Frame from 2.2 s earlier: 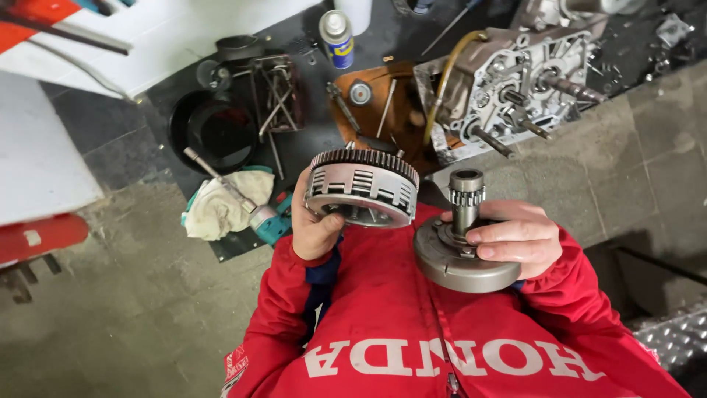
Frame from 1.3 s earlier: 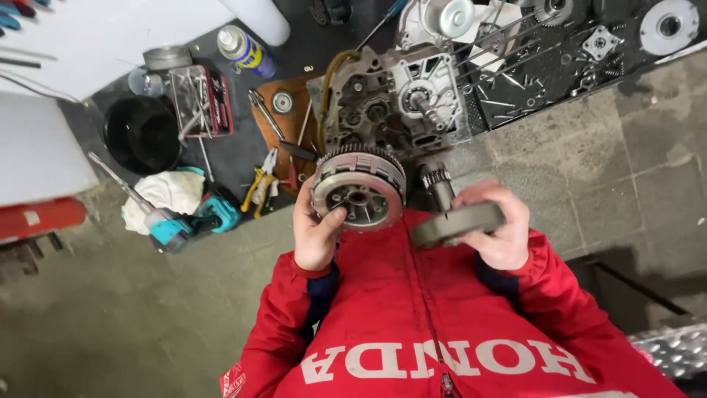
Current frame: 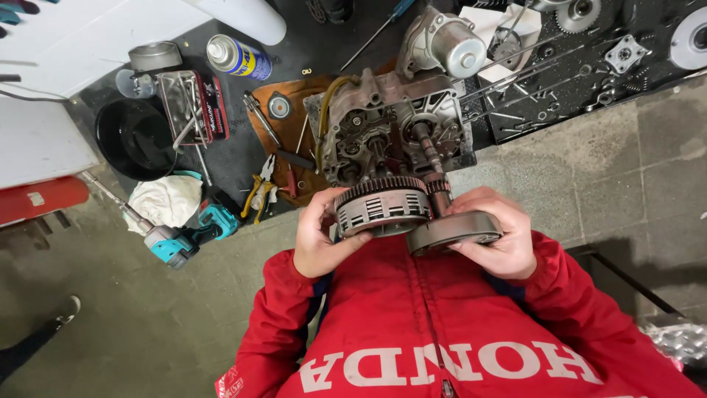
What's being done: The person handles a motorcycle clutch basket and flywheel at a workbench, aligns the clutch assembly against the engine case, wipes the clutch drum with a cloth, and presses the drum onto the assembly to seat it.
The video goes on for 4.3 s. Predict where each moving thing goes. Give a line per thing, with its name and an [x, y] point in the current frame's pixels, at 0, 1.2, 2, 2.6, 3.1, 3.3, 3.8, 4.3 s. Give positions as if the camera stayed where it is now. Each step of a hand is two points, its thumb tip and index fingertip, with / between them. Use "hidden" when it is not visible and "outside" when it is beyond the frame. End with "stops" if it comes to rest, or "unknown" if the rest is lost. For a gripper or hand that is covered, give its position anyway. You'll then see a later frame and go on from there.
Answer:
silver clutch basket with ring gear: [382, 207] [387, 204] [392, 185] [385, 170] [378, 175] stops
steel clutch drum with geared shaft: [453, 228] [452, 228] [455, 193] [443, 179] [437, 181] stops
round centrifugal clutch shoe plate: hidden hidden [457, 201] [447, 184] [439, 184] stops
left hand: [367, 236]/[349, 192] [372, 231]/[356, 189] [379, 205]/[361, 172] [370, 180]/[350, 150] [362, 178]/[350, 153] stops
right hand: [455, 241]/[460, 211] [452, 241]/[454, 214] [451, 202]/[451, 171] [440, 182]/[448, 152] [430, 180]/[434, 155] [430, 178]/[428, 164] [426, 173]/[430, 158] [424, 183]/[429, 158]

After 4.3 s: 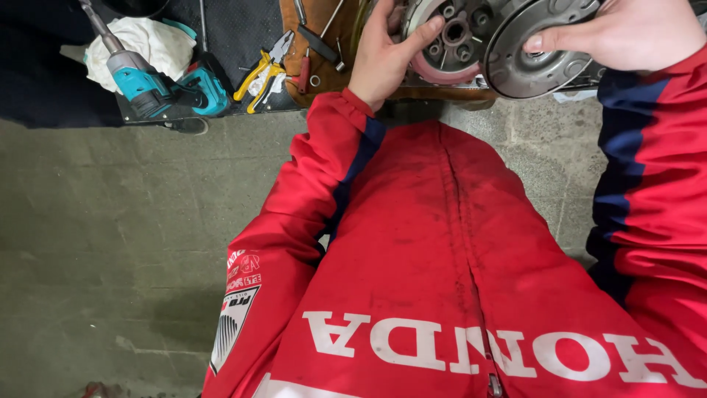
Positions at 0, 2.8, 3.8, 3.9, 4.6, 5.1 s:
silver clutch basket with ring gear: [453, 33] [448, 36] [458, 33] [463, 34] [477, 13] [477, 13]
steel clutch drum with geared shaft: [541, 43] [530, 40] [543, 41] [551, 43] [600, 48] [619, 45]
round centrifugal clutch shoe plate: [541, 48] [523, 49] [532, 55] [538, 58] [565, 67] [580, 64]
left hand: [435, 25]/outside [449, 16]/outside [441, 17]/[424, 6] [444, 27]/[428, 8] [515, 104]/[605, 10] [524, 105]/[617, 7]
right hand: [529, 44]/[545, 11] [509, 47]/[538, 0] [553, 30]/[554, 9] [567, 31]/outside [593, 60]/[611, 35] [610, 69]/[628, 32]

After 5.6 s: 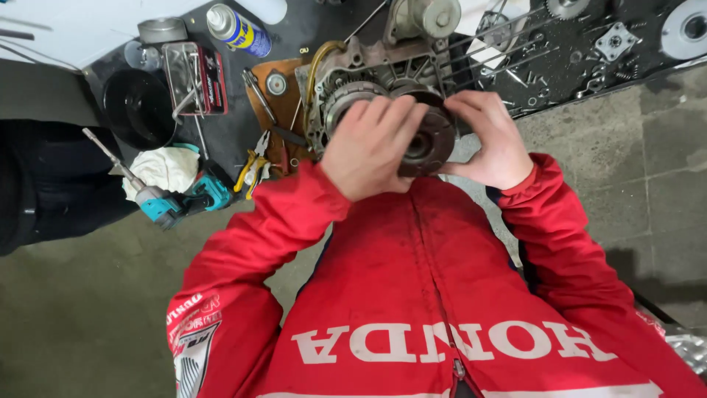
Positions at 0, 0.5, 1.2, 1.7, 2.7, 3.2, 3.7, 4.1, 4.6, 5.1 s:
steel clutch drum with geared shaft: [420, 113] [380, 124] stops
round centrifugal clutch shoe plate: [420, 140] [292, 173] [327, 181] [352, 167] [369, 175] [328, 194] [377, 149] [392, 120] stops
left hand: [405, 180]/[420, 103] [308, 214]/[273, 145] [347, 216]/[306, 153] [372, 196]/[325, 135] [393, 202]/[340, 141] [357, 224]/[296, 164] [391, 178]/[345, 120] [402, 150]/[366, 94] [397, 144]/[377, 83] [401, 145]/[372, 87]
right hand: [436, 166]/[450, 104] [416, 159]/[429, 88] [388, 162]/[415, 83] [397, 159]/[423, 86] [415, 196]/[414, 178] [410, 164]/[413, 135] [410, 165]/[411, 136] [423, 127]/[426, 106] [420, 120]/[426, 105] [419, 113]/[424, 98]

